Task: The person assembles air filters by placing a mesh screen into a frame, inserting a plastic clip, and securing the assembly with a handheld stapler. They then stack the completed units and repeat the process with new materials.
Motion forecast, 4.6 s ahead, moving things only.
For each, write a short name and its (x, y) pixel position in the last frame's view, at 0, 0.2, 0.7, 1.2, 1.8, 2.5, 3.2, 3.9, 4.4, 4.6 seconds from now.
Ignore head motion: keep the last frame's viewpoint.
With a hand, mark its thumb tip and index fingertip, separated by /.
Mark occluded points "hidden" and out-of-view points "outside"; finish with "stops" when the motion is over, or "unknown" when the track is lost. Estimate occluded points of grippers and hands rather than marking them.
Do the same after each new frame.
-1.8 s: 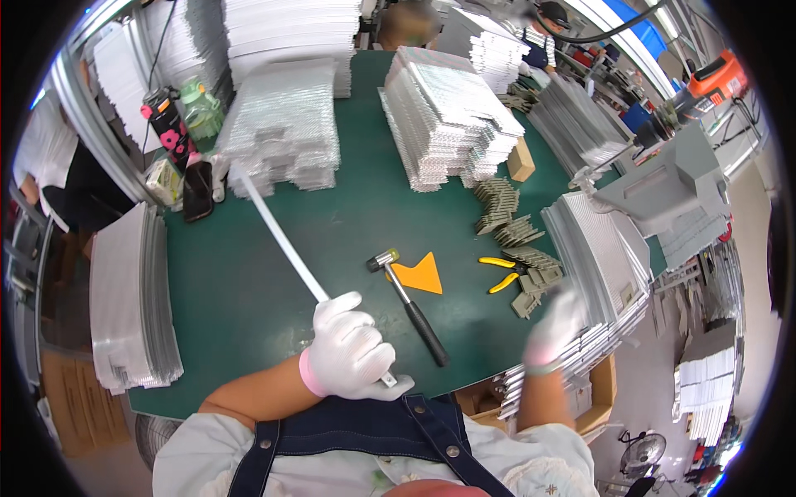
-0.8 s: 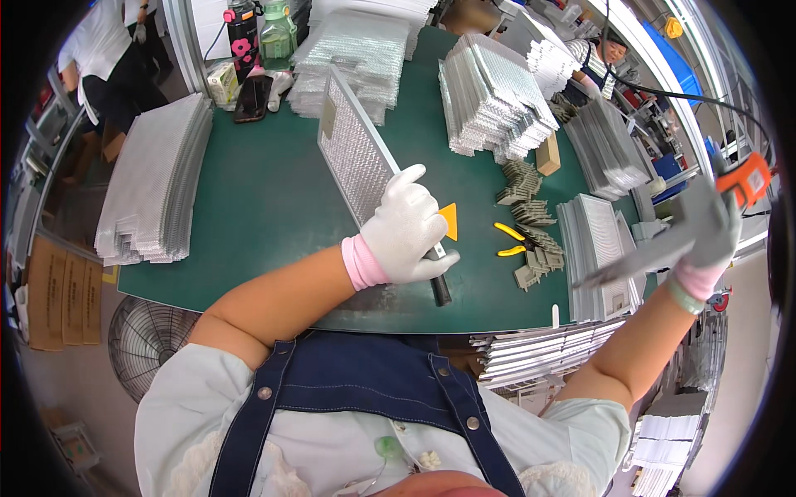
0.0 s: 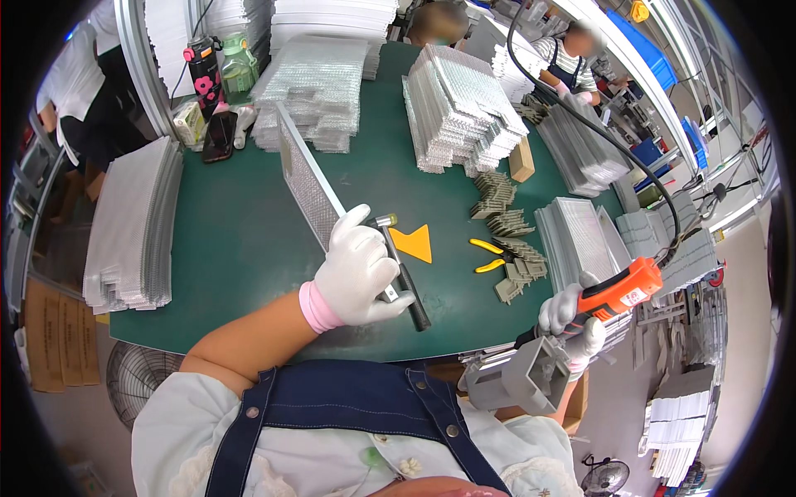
orange power screwdriver with gray feeder: (553, 342) (554, 338) (553, 339) (555, 342) (556, 342) (556, 332) (555, 333) (569, 336) (560, 316) (551, 310)
left hand: (397, 298)/(384, 280) (396, 300)/(384, 279) (396, 302)/(382, 280) (395, 302)/(384, 279) (397, 300)/(382, 280) (395, 301)/(382, 280) (398, 303)/(383, 280) (396, 302)/(388, 266) (399, 313)/(387, 278) (393, 314)/(380, 282)
right hand: (596, 325)/(585, 267) (595, 324)/(584, 266) (598, 326)/(584, 266) (598, 329)/(586, 269) (597, 329)/(585, 270) (595, 328)/(583, 269) (597, 328)/(583, 269) (589, 323)/(579, 265) (584, 319)/(574, 262) (583, 309)/(572, 255)

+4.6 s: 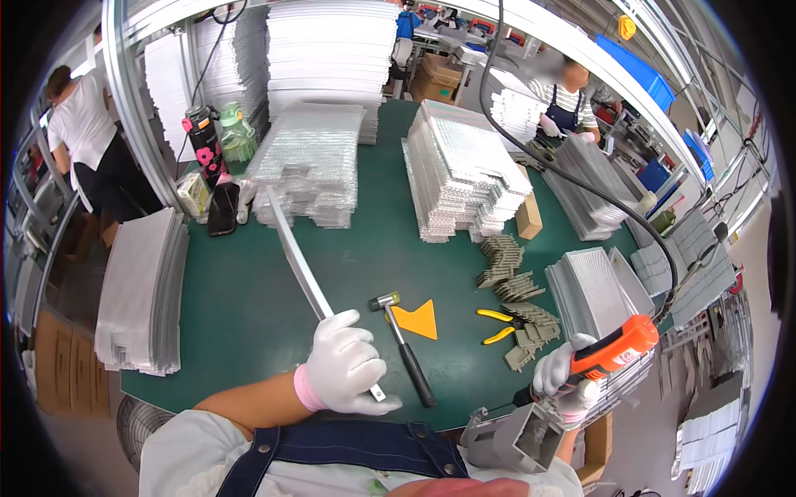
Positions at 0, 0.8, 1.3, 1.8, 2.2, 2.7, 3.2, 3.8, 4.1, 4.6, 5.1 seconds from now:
aluminum-framed mesh filter: (305, 273) (311, 274) (313, 273) (311, 276) (313, 274) (312, 277) (310, 285) (313, 305) (316, 303) (325, 303) (329, 305)
orange power screwdriver with gray feeder: (547, 404) (534, 381) (532, 375) (527, 371) (527, 372) (516, 385) (552, 389) (595, 276) (561, 265) (501, 229) (503, 188)
left hand: (391, 400)/(376, 373) (396, 406)/(372, 374) (382, 400)/(368, 374) (364, 394)/(368, 375) (361, 391)/(370, 373) (404, 402)/(384, 371) (406, 379)/(389, 358) (424, 366)/(399, 351) (422, 365)/(430, 342) (431, 360)/(437, 332) (435, 356)/(442, 327)
right hand: (588, 389)/(578, 331) (571, 375)/(557, 323) (567, 373)/(555, 322) (566, 367)/(553, 319) (567, 362)/(551, 318) (554, 377)/(545, 319) (586, 381)/(590, 322) (718, 264)/(675, 207) (718, 243)/(667, 170) (564, 192)/(537, 159) (544, 138)/(522, 136)

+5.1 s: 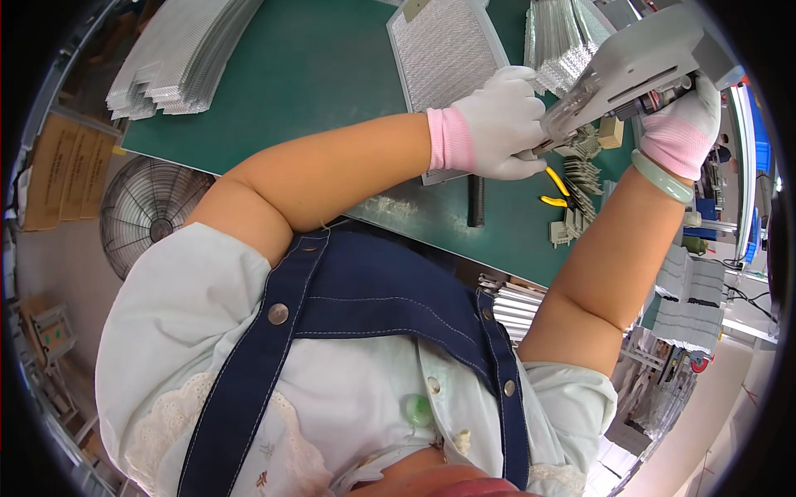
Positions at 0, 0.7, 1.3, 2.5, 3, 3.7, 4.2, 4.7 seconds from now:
aluminum-framed mesh filter: (448, 62) (449, 61) (359, 149) (486, 324) (498, 278) (499, 271) (491, 272) (501, 269)
orange power screwdriver with gray feeder: (647, 72) (658, 102) (666, 192) (558, 149) (668, 170) (643, 165) (601, 141) (586, 49)
left hand: (534, 162)/(555, 137) (540, 164)/(525, 137) (330, 66)/(320, 63) (425, 305)/(444, 302) (471, 248)/(476, 230) (495, 242)/(492, 216) (489, 240)/(512, 227) (462, 239)/(495, 221)
right hand: (694, 69)/(681, 54) (729, 125)/(707, 105) (716, 243)/(741, 221) (693, 173)/(694, 161) unknown

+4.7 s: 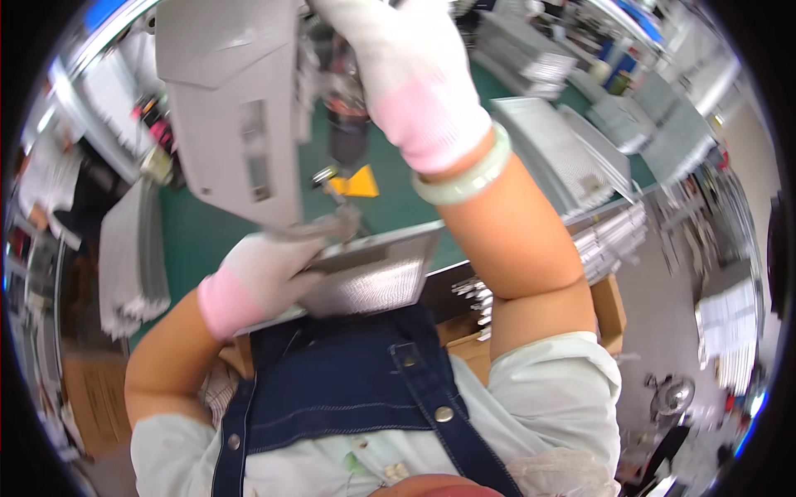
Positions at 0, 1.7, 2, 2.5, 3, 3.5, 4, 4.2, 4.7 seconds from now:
aluminum-framed mesh filter: (367, 273) (391, 128) (348, 130) (330, 116) (339, 109) (524, 233) (650, 265) (623, 168) (584, 106)
orange power screwdriver with gray feeder: (267, 99) outside stops
left hand: (313, 277)/(327, 246) (351, 192)/(343, 168) (313, 179)/(310, 161) (289, 172)/(290, 161) (270, 144)/(262, 115) (434, 302)/(482, 264) (603, 201)/(635, 176) (570, 133)/(602, 122) (529, 99)/(532, 76)
right hand: outside (453, 233)/(448, 211) (421, 195)/(418, 182) (398, 172)/(390, 161) (387, 113)/(381, 109) (559, 210)/(555, 168) (677, 327)/(699, 317) (657, 226)/(668, 219) (616, 163)/(625, 152)

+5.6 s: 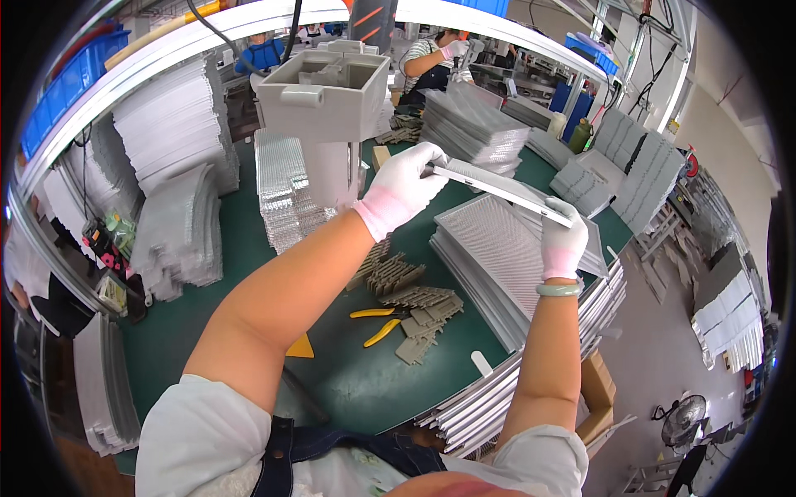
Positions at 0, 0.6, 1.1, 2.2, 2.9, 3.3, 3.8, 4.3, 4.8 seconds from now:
aluminum-framed mesh filter: (500, 186) (497, 191) (497, 181) (477, 191) (490, 200) (464, 295) (318, 435) (223, 403) (203, 408)
small black-handled mallet: (305, 398) (305, 398) (305, 398) (305, 398) (305, 398) (305, 398) (305, 375) (306, 350) (300, 361)
left hand: (440, 182)/(442, 167) (440, 188)/(446, 173) (442, 184)/(442, 168) (445, 199)/(446, 205) (443, 210)/(439, 219) (370, 320)/(389, 334) (250, 454)/(247, 428) (252, 464)/(236, 428) (246, 459)/(220, 427)
right hand: (551, 210)/(549, 203) (548, 213)/(546, 205) (542, 202)/(545, 192) (470, 205)/(458, 209) (555, 183)/(543, 167) (541, 315)/(559, 273) (365, 373)/(337, 350) (317, 370)/(326, 359) (334, 384)/(318, 347)

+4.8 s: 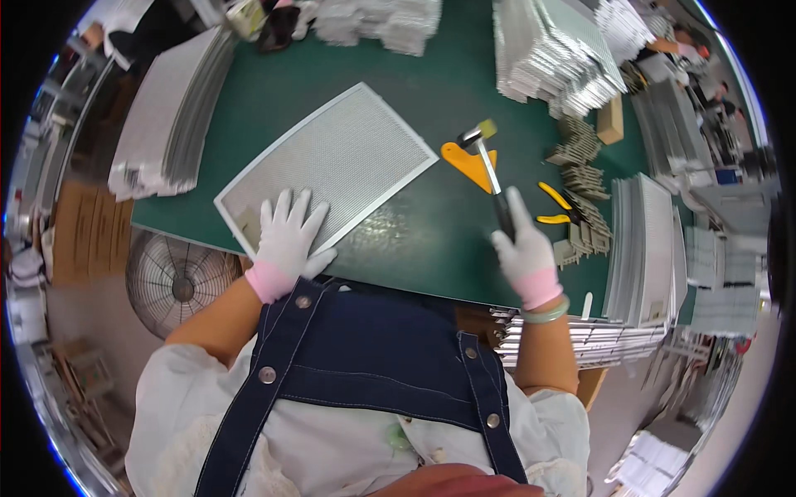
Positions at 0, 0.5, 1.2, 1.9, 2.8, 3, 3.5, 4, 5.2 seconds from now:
aluminum-framed mesh filter: (326, 171) (319, 171) (343, 195) (603, 259) (669, 260) stops
small black-handled mallet: (495, 189) (466, 194) (520, 197) stops
aluminum-framed mesh filter: (678, 267) (678, 267) (678, 267) (678, 267) (678, 267) (678, 267) (678, 267) (681, 267) (662, 455)
left hand: (326, 253)/(322, 202) (333, 249)/(328, 199) (271, 186)/(257, 175) (530, 305)/(534, 269) (469, 315)/(487, 312) (499, 324)/(512, 327) (502, 290)/(487, 309) (506, 295)/(494, 312) (680, 326)/(726, 265)
right hand: (503, 232)/(516, 189) (488, 241)/(478, 199) (356, 258)/(366, 219) (595, 342)/(589, 336) (674, 353)/(665, 350) (665, 330)/(658, 332) (676, 308)/(668, 319) (658, 315)/(668, 315) (670, 478)/(682, 468)

